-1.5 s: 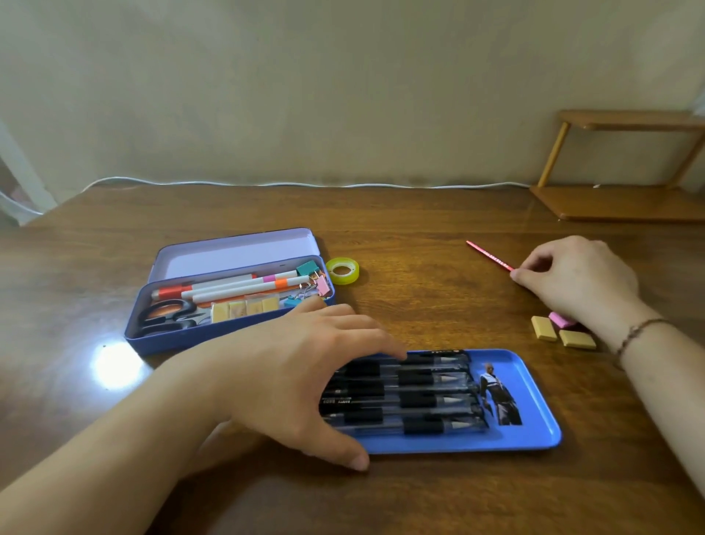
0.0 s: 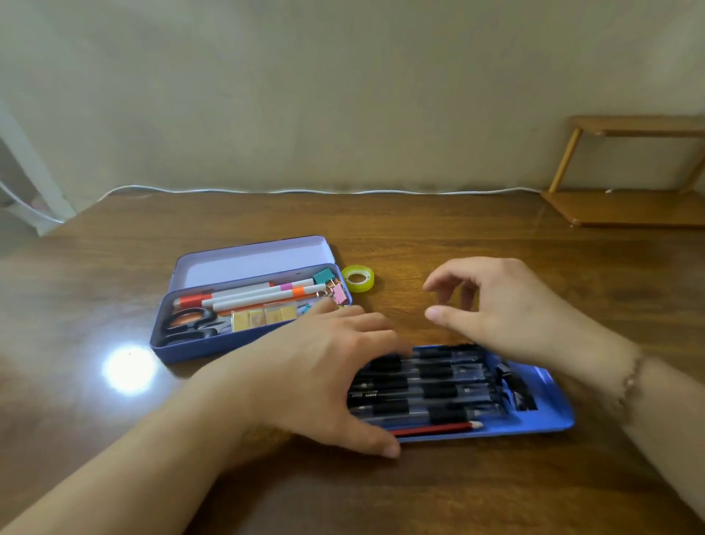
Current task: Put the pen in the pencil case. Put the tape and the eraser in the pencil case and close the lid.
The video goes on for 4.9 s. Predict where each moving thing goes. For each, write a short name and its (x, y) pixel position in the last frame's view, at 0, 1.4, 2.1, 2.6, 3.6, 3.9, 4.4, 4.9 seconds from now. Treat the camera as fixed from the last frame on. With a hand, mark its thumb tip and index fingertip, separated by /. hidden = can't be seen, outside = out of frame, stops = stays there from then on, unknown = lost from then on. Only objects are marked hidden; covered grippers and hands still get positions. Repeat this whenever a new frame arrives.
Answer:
yellow eraser: (561, 336) (561, 336) (548, 335) (526, 401) (533, 403) stops
yellow eraser: hidden hidden hidden hidden (594, 338) (578, 356) (568, 363) (565, 411)
right hand: (422, 311)/(417, 289) (563, 348)/(545, 301) (557, 343)/(526, 311) (532, 419)/(535, 411) (583, 347)/(584, 336) (577, 358)/(574, 352) (568, 381)/(565, 361) (569, 432)/(553, 422)

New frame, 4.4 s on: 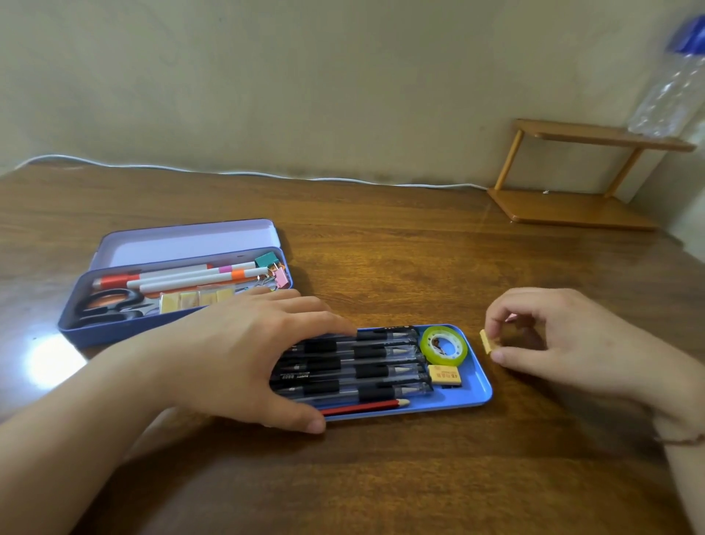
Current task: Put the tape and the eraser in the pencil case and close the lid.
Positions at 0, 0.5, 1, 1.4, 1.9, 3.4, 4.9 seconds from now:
yellow eraser: (487, 342) (473, 383) stops
pink eraser: (508, 312) (508, 312) (508, 312) (497, 317) (473, 352) (447, 385) (447, 385)
blue tray with black pens: (368, 373) (368, 373) (368, 373) (368, 373) (368, 373) (359, 370) (181, 280)
left hand: (335, 437)/(371, 327) (336, 438)/(372, 327) (336, 437)/(369, 329) (335, 437)/(369, 327) (335, 434)/(368, 329) (256, 436)/(270, 341) (82, 308)/(91, 241)
right hand: (490, 361)/(488, 342) (483, 406)/(470, 397) (508, 325)/(488, 287) (493, 310)/(476, 294) (480, 368)/(474, 354) (448, 421)/(412, 281) (251, 300)/(244, 220)

